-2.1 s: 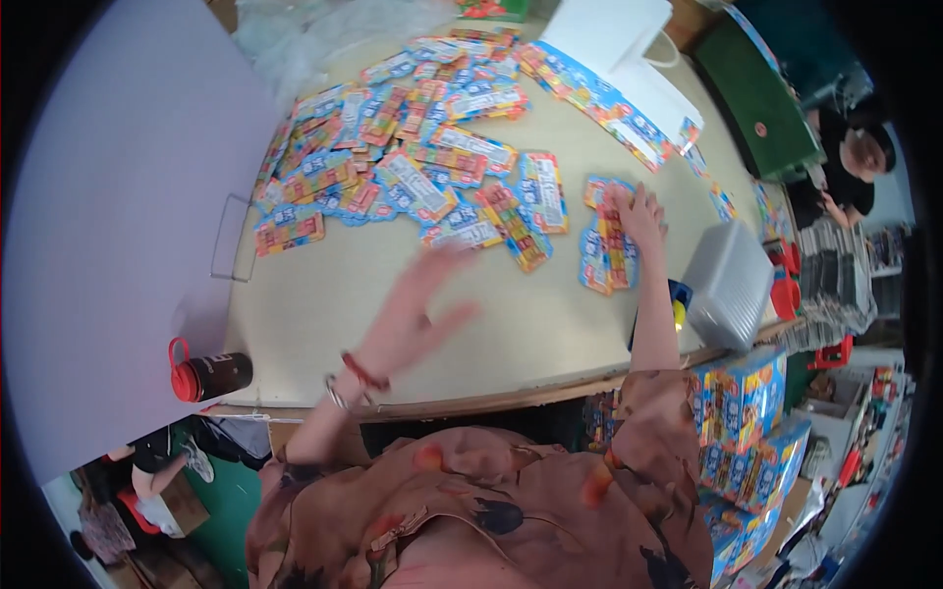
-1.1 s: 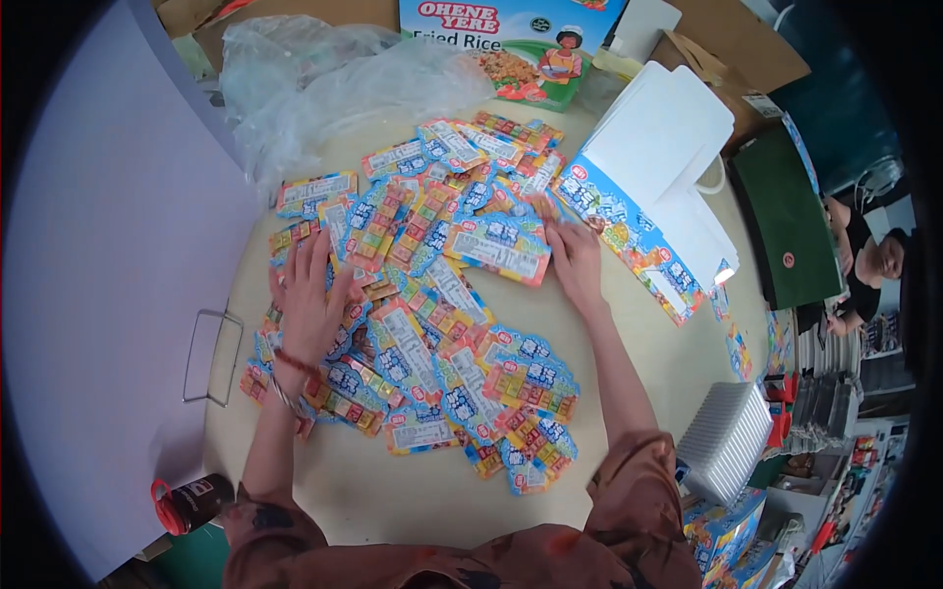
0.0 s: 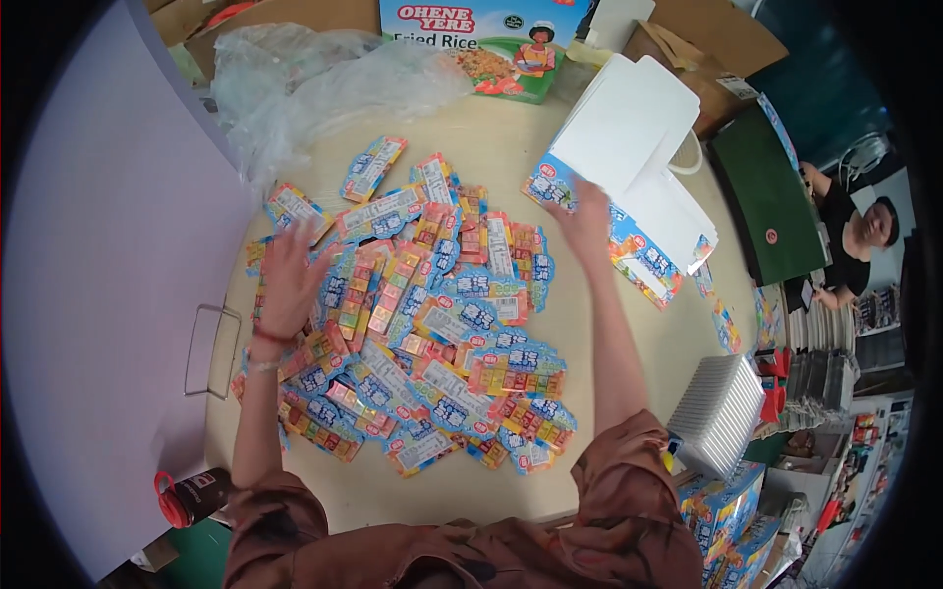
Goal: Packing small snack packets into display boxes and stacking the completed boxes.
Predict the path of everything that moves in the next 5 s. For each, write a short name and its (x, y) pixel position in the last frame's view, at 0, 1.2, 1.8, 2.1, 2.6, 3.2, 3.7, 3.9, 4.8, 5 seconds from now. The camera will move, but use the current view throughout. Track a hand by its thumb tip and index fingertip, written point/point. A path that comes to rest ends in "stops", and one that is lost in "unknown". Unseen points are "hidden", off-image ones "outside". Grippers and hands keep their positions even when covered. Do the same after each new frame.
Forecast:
white cardboard display box with printed sides: (626, 177) (500, 238) (331, 420) (350, 427) (377, 445) (366, 434) (368, 444) (366, 485) stops
clear ribbed plastic tray: (718, 412) (718, 412) (718, 412) (718, 412) (718, 412) (718, 412) (718, 412) (718, 412) (702, 436) (706, 431)
pile of loose snack packets: (413, 317) (482, 371) stops
left hand: (325, 259)/(316, 218) (387, 404)/(331, 348) (311, 465)/(295, 417) (313, 477)/(318, 437) (288, 482)/(284, 453) (389, 512)/(377, 486) (382, 515)/(375, 494) (381, 544)/(379, 526) unknown
right hand: (547, 204)/(572, 178) (451, 378)/(470, 380) (362, 507)/(360, 463) (370, 487)/(380, 474) (453, 427)/(462, 414) (397, 477)/(390, 470) (523, 510)/(523, 507) (681, 477)/(692, 468) (699, 451)/(705, 450) (724, 432)/(726, 430)

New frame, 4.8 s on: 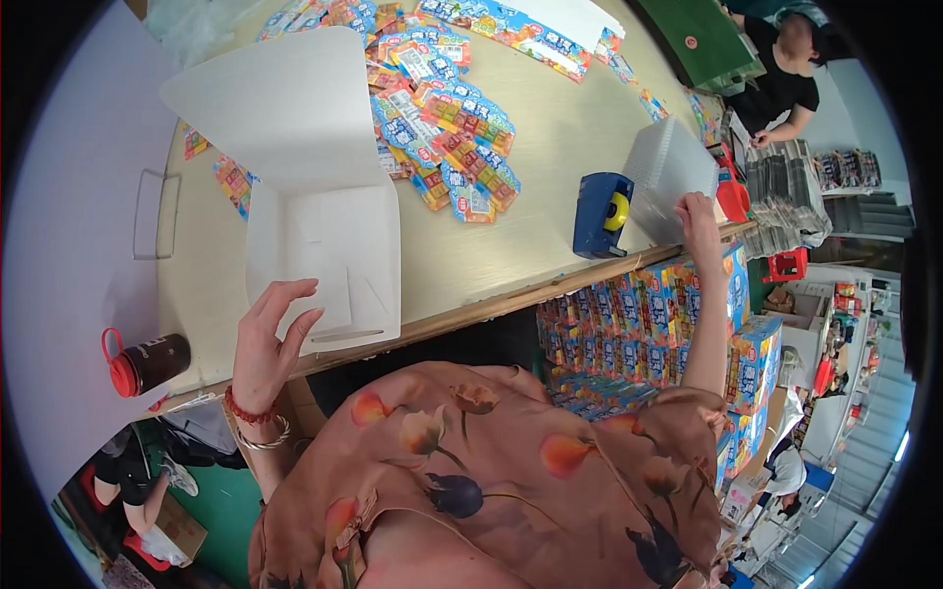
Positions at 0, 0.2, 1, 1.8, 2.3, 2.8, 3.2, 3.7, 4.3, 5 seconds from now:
white cardboard display box with printed sides: (317, 214) (317, 214) (317, 214) (304, 227) (172, 245) (186, 211) (173, 220) (170, 233) stops
clear ribbed plastic tray: (673, 180) (676, 178) (425, 354) (188, 253) stops
stack of colorful snack packets: hidden hidden hidden hidden hidden hidden hidden hidden (398, 120) (407, 238)
pile of loose snack packets: (435, 110) (435, 110) (435, 110) (435, 110) (435, 110) (332, 93) (343, 95) stops
right hand: (678, 207)/(683, 205) (695, 188)/(697, 188) (529, 306)/(551, 288) (378, 189)/(364, 180) (289, 242)/(267, 228) (299, 225)/(289, 200) (343, 233)/(325, 207) (477, 129)/(506, 105) (522, 137)/(532, 142) (517, 163)/(538, 144)

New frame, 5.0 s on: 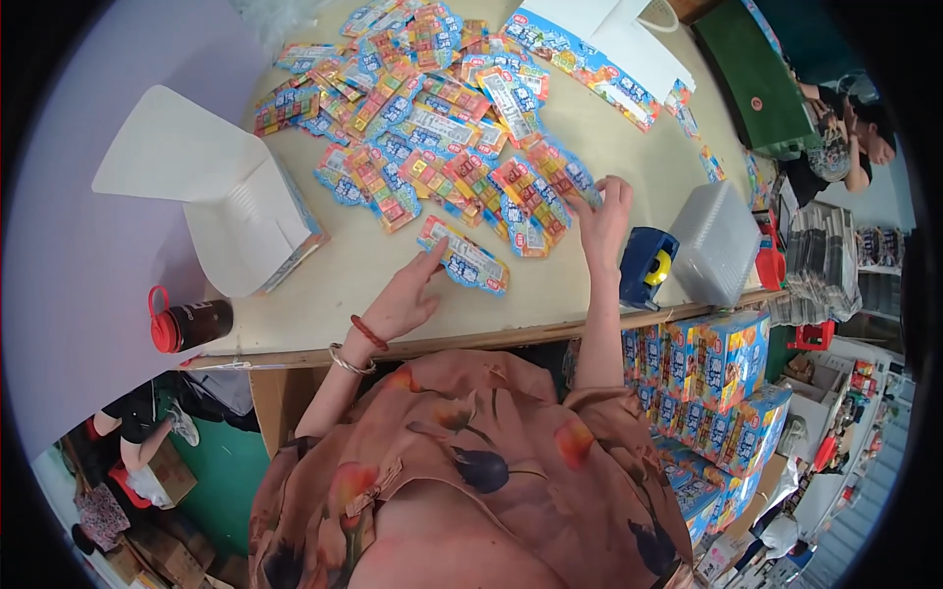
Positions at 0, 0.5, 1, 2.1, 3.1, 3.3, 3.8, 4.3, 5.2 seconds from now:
stack of colorful snack packets: (464, 258) (475, 268) (469, 286) (461, 300) (434, 312) (418, 308) (412, 306) (422, 305) (417, 293)
left hand: (445, 287)/(448, 240) (453, 272)/(446, 254) (447, 308)/(451, 248) (431, 315)/(435, 291) (428, 333)/(415, 285) (407, 332)/(389, 294) (411, 324)/(357, 255) (415, 327)/(381, 270) (415, 325)/(368, 258)
right hand: (576, 203)/(598, 188) (503, 265)/(500, 263) (580, 180)/(610, 176) (535, 257)/(547, 246) (447, 286)/(448, 277) (414, 248)/(436, 215) (411, 274)/(411, 267) (452, 236)/(461, 230) (446, 260)/(425, 246)

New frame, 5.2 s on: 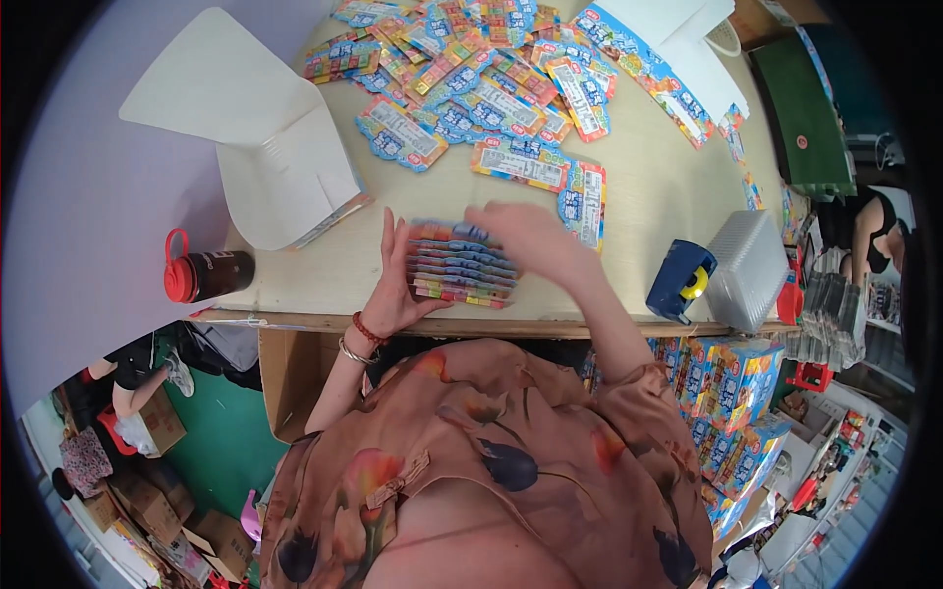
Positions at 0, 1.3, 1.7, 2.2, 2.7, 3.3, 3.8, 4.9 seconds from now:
stack of colorful snack packets: (461, 269) (469, 278) (469, 279) (467, 272) (473, 271) (472, 266) (474, 250) (474, 250)
left hand: (451, 302)/(416, 225) (448, 304)/(443, 240) (448, 305)/(441, 234) (458, 307)/(397, 219) (443, 307)/(437, 232) (449, 305)/(404, 212) (459, 288)/(411, 198) (458, 294)/(420, 201)
right hand: (495, 239)/(476, 222) (572, 192)/(576, 184) (517, 154)/(497, 146) (475, 232)/(459, 234) (529, 140)/(516, 114) (549, 258)/(523, 219) (551, 240)/(530, 196) (521, 241)/(519, 205)

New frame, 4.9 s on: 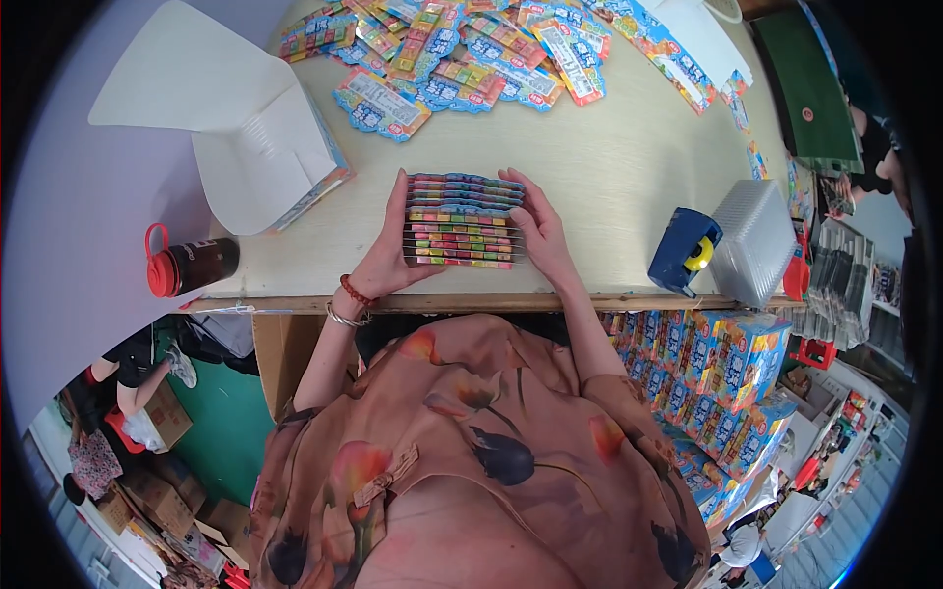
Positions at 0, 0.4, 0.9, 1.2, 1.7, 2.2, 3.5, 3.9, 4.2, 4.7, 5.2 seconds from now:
stack of colorful snack packets: (463, 221) (460, 221) (458, 223) (463, 228) (444, 227) (263, 152) (285, 176) (280, 175) (292, 174) (296, 165) (281, 155)
pile of loose snack packets: (446, 52) (446, 52) (446, 52) (446, 52) (446, 52) (446, 52) (446, 52) (446, 52) (446, 52) (446, 52) (444, 6)
left hand: (447, 268)/(402, 172) (448, 267)/(392, 175) (446, 265)/(382, 168) (448, 269)/(418, 181) (423, 269)/(394, 189) (274, 204)/(212, 153) (280, 189)/(251, 169) (280, 202)/(256, 149) (287, 204)/(266, 158) (297, 213)/(259, 145) (421, 69)/(392, 38)
right hand: (512, 210)/(509, 172) (513, 207)/(513, 169) (514, 213)/(505, 184) (506, 286)/(511, 183) (481, 258)/(485, 181) (318, 161)/(272, 94) (326, 166)/(330, 169) (314, 169)/(314, 174) (329, 174)/(333, 177) (359, 130)/(347, 117) (397, 41)/(413, 3)

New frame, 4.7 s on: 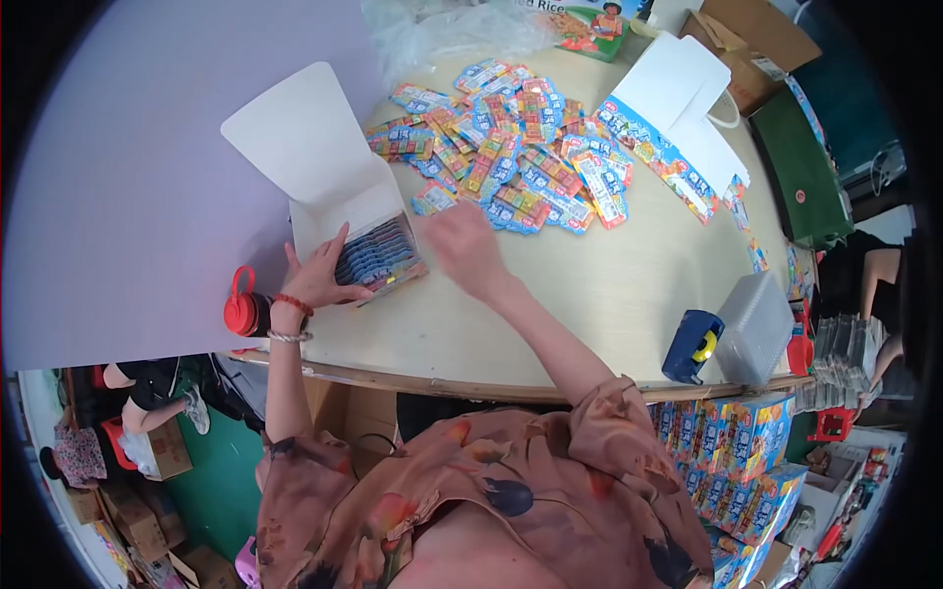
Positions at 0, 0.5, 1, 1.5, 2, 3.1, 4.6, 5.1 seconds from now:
pile of loose snack packets: (505, 147) (509, 139) (512, 149) (533, 184) (535, 184) (555, 228) (567, 233) (567, 233)
left hand: (373, 295)/(346, 228) (489, 193)/(469, 162) (462, 159)/(441, 141) (527, 230)/(512, 199) (446, 117)/(410, 111) (511, 164)/(468, 143) (506, 334)/(472, 279) (499, 356)/(487, 298)
right hand: (439, 237)/(432, 224) (467, 163)/(483, 130) (493, 181)/(490, 151) (557, 254)/(552, 226) (524, 173)/(528, 149) (540, 170)/(537, 150) (517, 281)/(543, 252) (507, 335)/(531, 282)

